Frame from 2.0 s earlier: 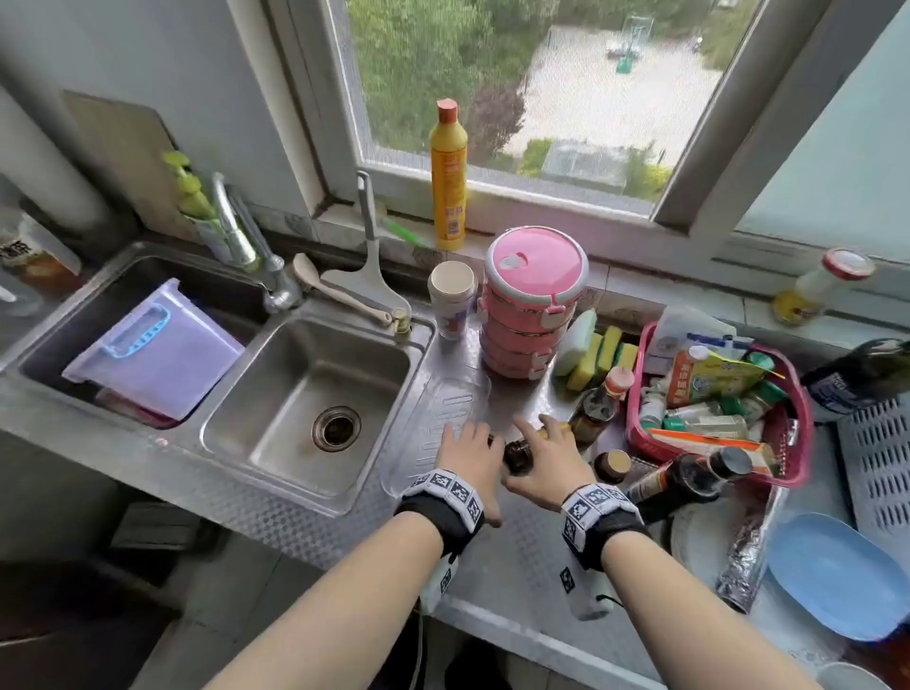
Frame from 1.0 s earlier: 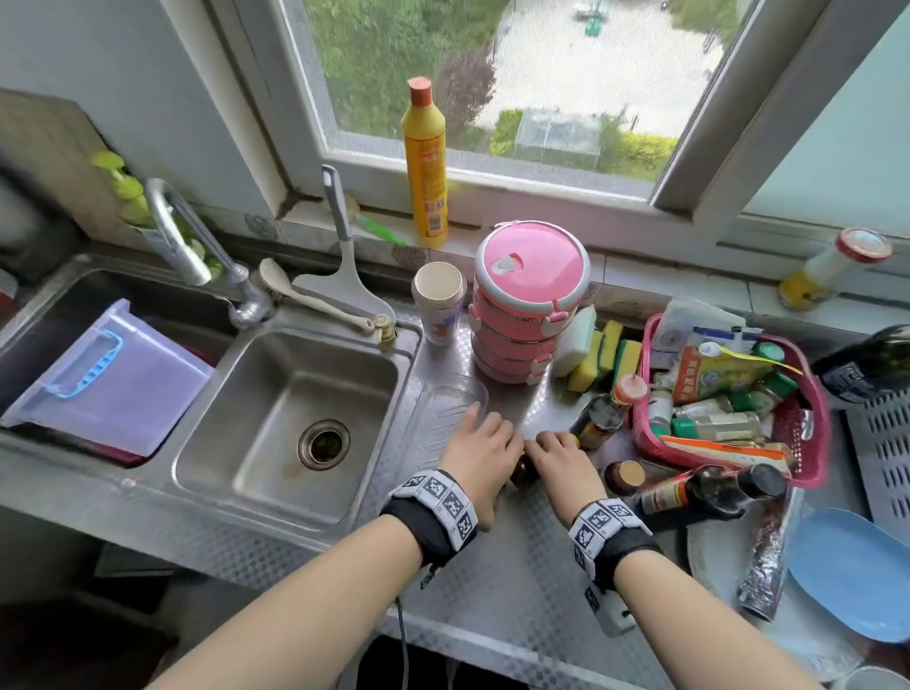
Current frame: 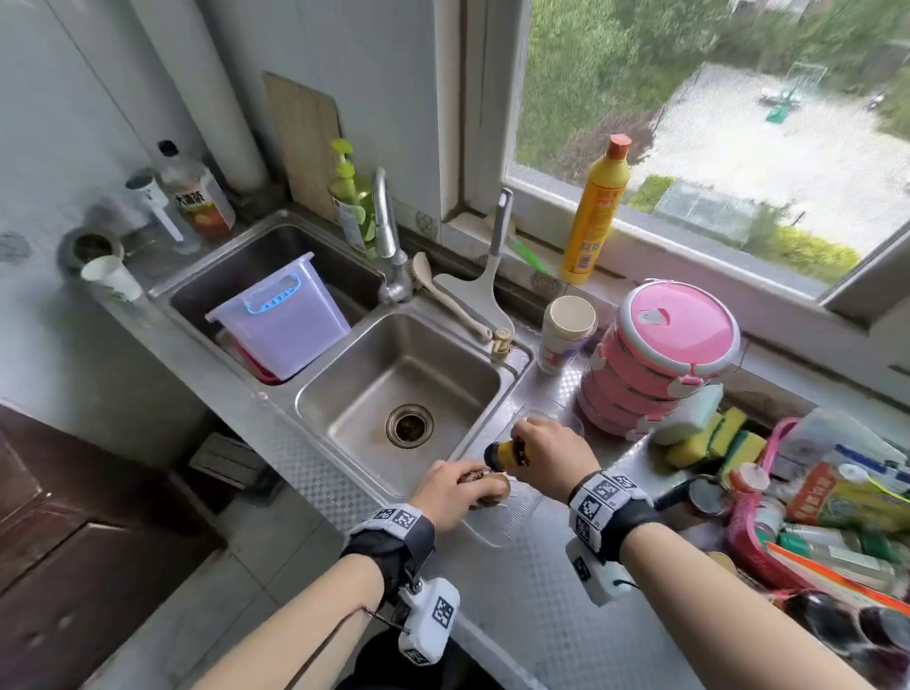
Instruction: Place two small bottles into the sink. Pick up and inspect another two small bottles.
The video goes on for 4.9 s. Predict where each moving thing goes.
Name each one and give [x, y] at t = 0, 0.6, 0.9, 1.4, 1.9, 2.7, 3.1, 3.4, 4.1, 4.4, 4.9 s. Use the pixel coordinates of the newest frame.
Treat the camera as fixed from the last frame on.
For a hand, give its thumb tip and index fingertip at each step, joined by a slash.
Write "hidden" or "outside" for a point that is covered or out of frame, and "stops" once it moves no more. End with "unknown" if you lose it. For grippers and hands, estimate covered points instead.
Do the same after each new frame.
small dark bottle with yellow cap: [508, 454] [499, 458] [500, 459] [487, 466] stops
small dark bottle with gold cap: [721, 565] [721, 565] [721, 565] [721, 565] [721, 565] [735, 581] [743, 589] [738, 591] [681, 556] [692, 559] [700, 584]
small sauce bottle with pink cap: [704, 499] [704, 499] [704, 499] [704, 499] [704, 499] [704, 499] [704, 499] [704, 499] [704, 499] [704, 499] [713, 479]
left hand: [507, 483]/[502, 476] [494, 463]/[492, 475] [502, 498]/[480, 476] [477, 503]/[470, 501] [501, 509]/[467, 458] [719, 579]/[690, 520] [719, 598]/[746, 574] [706, 588]/[721, 594] [693, 569]/[676, 533] [732, 537]/[703, 501] [749, 520]/[727, 479]
right hand: [507, 463]/[519, 445] [490, 474]/[496, 454] [495, 475]/[494, 456] [490, 477]/[488, 460] [504, 483]/[490, 440] [677, 603]/[686, 571] [709, 637]/[708, 608] [710, 630]/[708, 616] [644, 571]/[670, 536] [649, 558]/[675, 536] [670, 584]/[686, 579]

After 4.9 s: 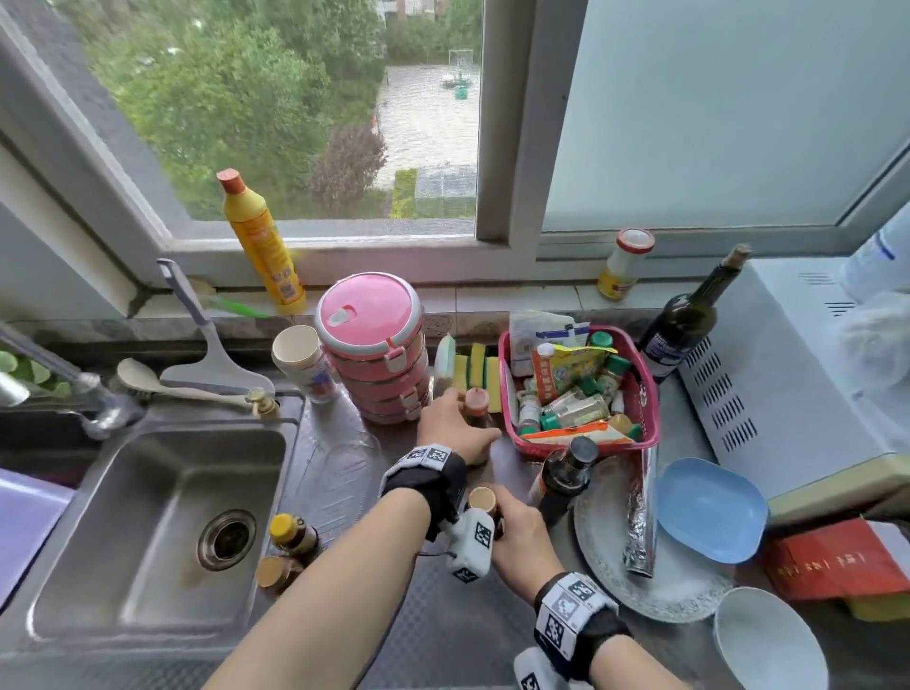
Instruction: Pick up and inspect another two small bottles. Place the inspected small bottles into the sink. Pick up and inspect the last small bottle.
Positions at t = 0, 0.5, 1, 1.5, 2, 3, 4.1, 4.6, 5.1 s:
small dark bottle with gold cap: [483, 509] [490, 513] [423, 463] [329, 464] [307, 497] stops
small sauce bottle with pink cap: [476, 413] [473, 422] [356, 422] [274, 452] [257, 423] [320, 425] [326, 430] stops
left hand: [500, 431]/[475, 409] [494, 446]/[474, 426] [380, 446]/[355, 420] [299, 469]/[272, 450] [281, 437]/[255, 420] [337, 440]/[320, 421] [314, 434]/[270, 397] [556, 500]/[542, 432] [596, 501]/[582, 454]
right hand: [464, 527]/[475, 513] [470, 531]/[481, 506] [403, 490]/[415, 458] [320, 494]/[320, 453] [304, 520]/[297, 493] [379, 485]/[371, 462] [393, 491]/[393, 463] [537, 555]/[549, 531] [568, 512]/[578, 456]

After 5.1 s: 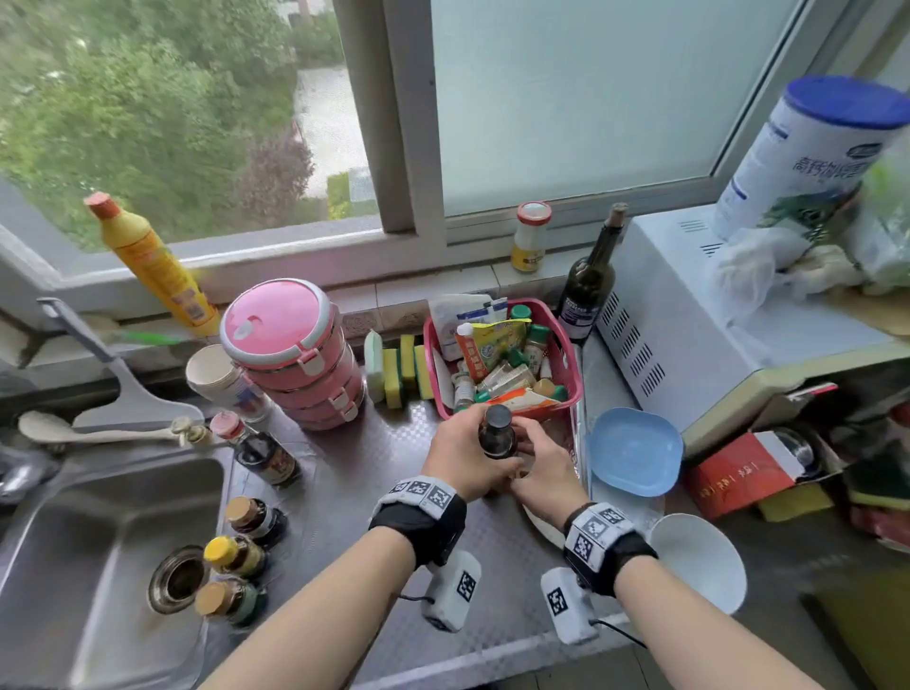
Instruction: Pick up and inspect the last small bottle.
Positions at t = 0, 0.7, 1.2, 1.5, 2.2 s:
dark soy sauce bottle with gray cap: [496, 441] [369, 439] [239, 455] [250, 456] [263, 461]
left hand: [520, 463]/[503, 422] [389, 451]/[371, 439] [254, 453]/[228, 443] [261, 460]/[235, 455] [276, 471]/[220, 459]
right hand: [497, 478]/[501, 424] [368, 477]/[356, 425] [246, 490]/[217, 445] [255, 498]/[233, 453] [264, 494]/[249, 453]

